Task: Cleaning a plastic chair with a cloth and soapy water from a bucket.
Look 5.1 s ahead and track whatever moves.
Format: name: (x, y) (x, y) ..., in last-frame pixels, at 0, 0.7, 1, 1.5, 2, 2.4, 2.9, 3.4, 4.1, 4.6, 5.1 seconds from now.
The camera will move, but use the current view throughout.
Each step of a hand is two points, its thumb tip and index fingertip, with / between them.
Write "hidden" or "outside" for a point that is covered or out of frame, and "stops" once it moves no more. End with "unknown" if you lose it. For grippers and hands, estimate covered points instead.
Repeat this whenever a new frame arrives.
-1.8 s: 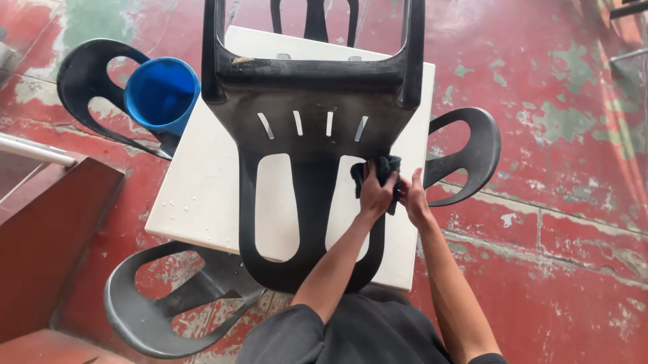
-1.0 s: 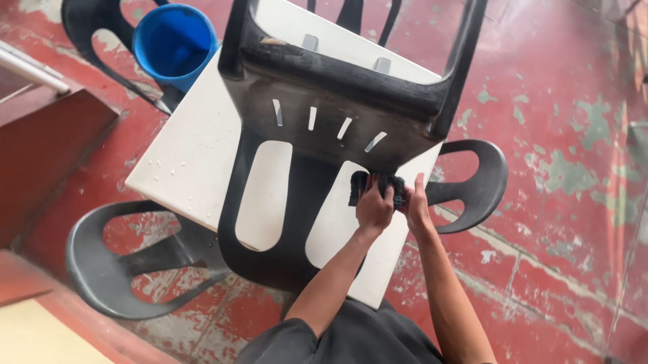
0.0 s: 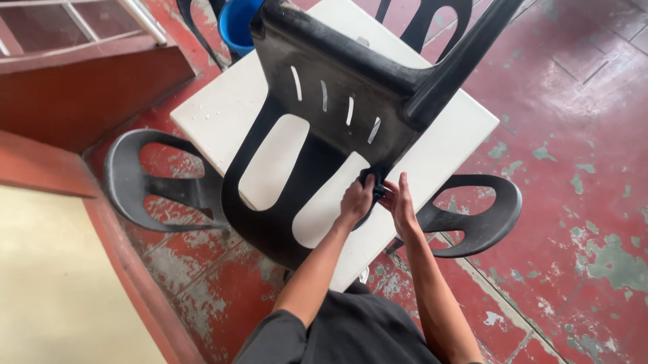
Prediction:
black plastic chair: (334, 116) (356, 104) (366, 97) (379, 100) (331, 96) (341, 86) (346, 94) (342, 113) (347, 77) (359, 80) (352, 108)
dark blue cleaning cloth: (372, 184) (341, 200) (325, 184) (335, 158) (356, 143) (381, 127) (376, 125) (390, 33) (361, 116) (375, 96) (400, 66)
left hand: (371, 176)/(365, 181) (357, 205)/(345, 207) (346, 181)/(329, 189) (335, 175)/(330, 179) (335, 167)/(370, 125) (369, 116)/(364, 81) (374, 148)/(369, 119) (396, 44)/(373, 7) (372, 130)/(375, 94) (364, 124)/(364, 94) (395, 73)/(407, 43)
right hand: (406, 177)/(381, 182) (381, 160)/(403, 158) (374, 158)/(394, 155) (379, 190)/(377, 200) (382, 113)/(388, 96) (395, 141)/(386, 145) (393, 133)/(399, 125) (378, 99)/(382, 99) (387, 108)/(391, 128) (368, 112)/(396, 106) (362, 98)/(397, 91)

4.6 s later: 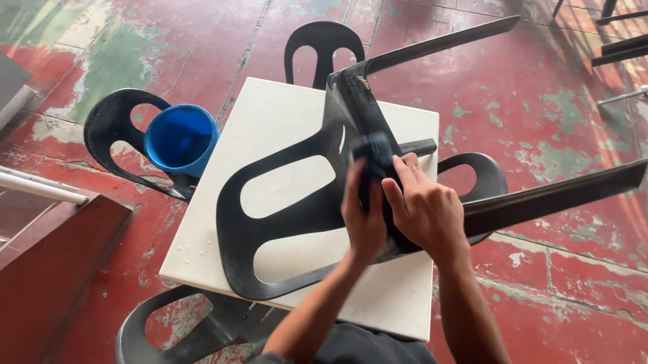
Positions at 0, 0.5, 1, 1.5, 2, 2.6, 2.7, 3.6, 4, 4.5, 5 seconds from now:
black plastic chair: (354, 152) (360, 178) (337, 142) (355, 150) (354, 150) (338, 143) (350, 151) (352, 158) (342, 150) (356, 169) (356, 158)
dark blue cleaning cloth: (373, 157) (375, 121) (378, 171) (342, 144) (339, 106) (357, 138) (342, 121) (351, 215) (370, 214) (346, 233) (355, 176)
left hand: (376, 185)/(363, 160) (373, 127)/(371, 100) (385, 184)/(383, 160) (343, 152)/(334, 128) (341, 116)/(331, 96) (358, 147)/(346, 125) (347, 132)/(333, 115) (360, 223)/(358, 206) (376, 225)/(369, 203) (357, 228)/(352, 224) (358, 174)/(353, 165)
right hand: (389, 179)/(400, 157) (383, 172)/(395, 146) (371, 168)/(398, 123) (364, 183)/(383, 143) (371, 195)/(381, 155) (364, 173)/(377, 141) (363, 172)/(376, 142) (392, 176)/(385, 160) (406, 179)/(385, 162) (395, 179)/(389, 167) (384, 178)/(392, 154)

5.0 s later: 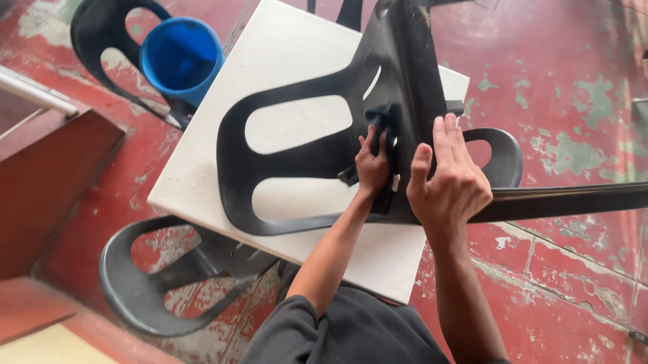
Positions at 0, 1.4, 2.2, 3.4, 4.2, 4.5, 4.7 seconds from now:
black plastic chair: (390, 116) (375, 113) (376, 114) (378, 110) (375, 117) stops
dark blue cleaning cloth: (379, 136) (355, 119) (360, 206) (363, 70) (392, 28) (358, 40) (359, 27)
left hand: (383, 136)/(378, 125) (356, 119)/(355, 108) (355, 214)/(361, 204) (370, 80)/(360, 63) (391, 17)/(392, 0) (352, 41)/(347, 27) (372, 46)/(365, 25)
right hand: (427, 143)/(440, 118) (405, 134)/(416, 113) (416, 137)/(420, 116) (408, 115)/(416, 120) (368, 129)/(416, 81) (366, 123)/(415, 78) (366, 124)/(415, 79)

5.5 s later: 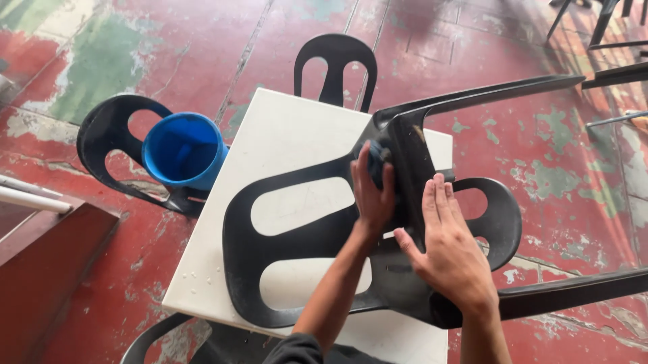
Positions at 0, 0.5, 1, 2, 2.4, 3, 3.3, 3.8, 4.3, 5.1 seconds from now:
black plastic chair: (395, 217) (390, 218) (396, 210) (399, 213) (416, 238) (423, 215) (415, 227) (397, 216) (408, 216) (399, 209)
dark blue cleaning cloth: (379, 162) (339, 204) (362, 162) (361, 161) (420, 149) (458, 234) (417, 124) (377, 246) (376, 125) (362, 131)
left hand: (388, 166)/(368, 145) (347, 212)/(343, 199) (371, 168)/(365, 154) (366, 158)/(357, 154) (427, 164)/(418, 156) (464, 250)/(453, 229) (421, 126)/(406, 118) (380, 243)/(374, 242) (374, 141)/(369, 136) (367, 150)/(358, 132)
right hand: (396, 232)/(435, 181) (401, 236)/(430, 184) (401, 238)/(435, 179) (426, 217)/(437, 186) (440, 214)/(451, 186) (485, 236)/(481, 195) (448, 258)/(458, 211) (439, 255)/(452, 213) (423, 262)/(446, 206) (417, 255)/(439, 198)

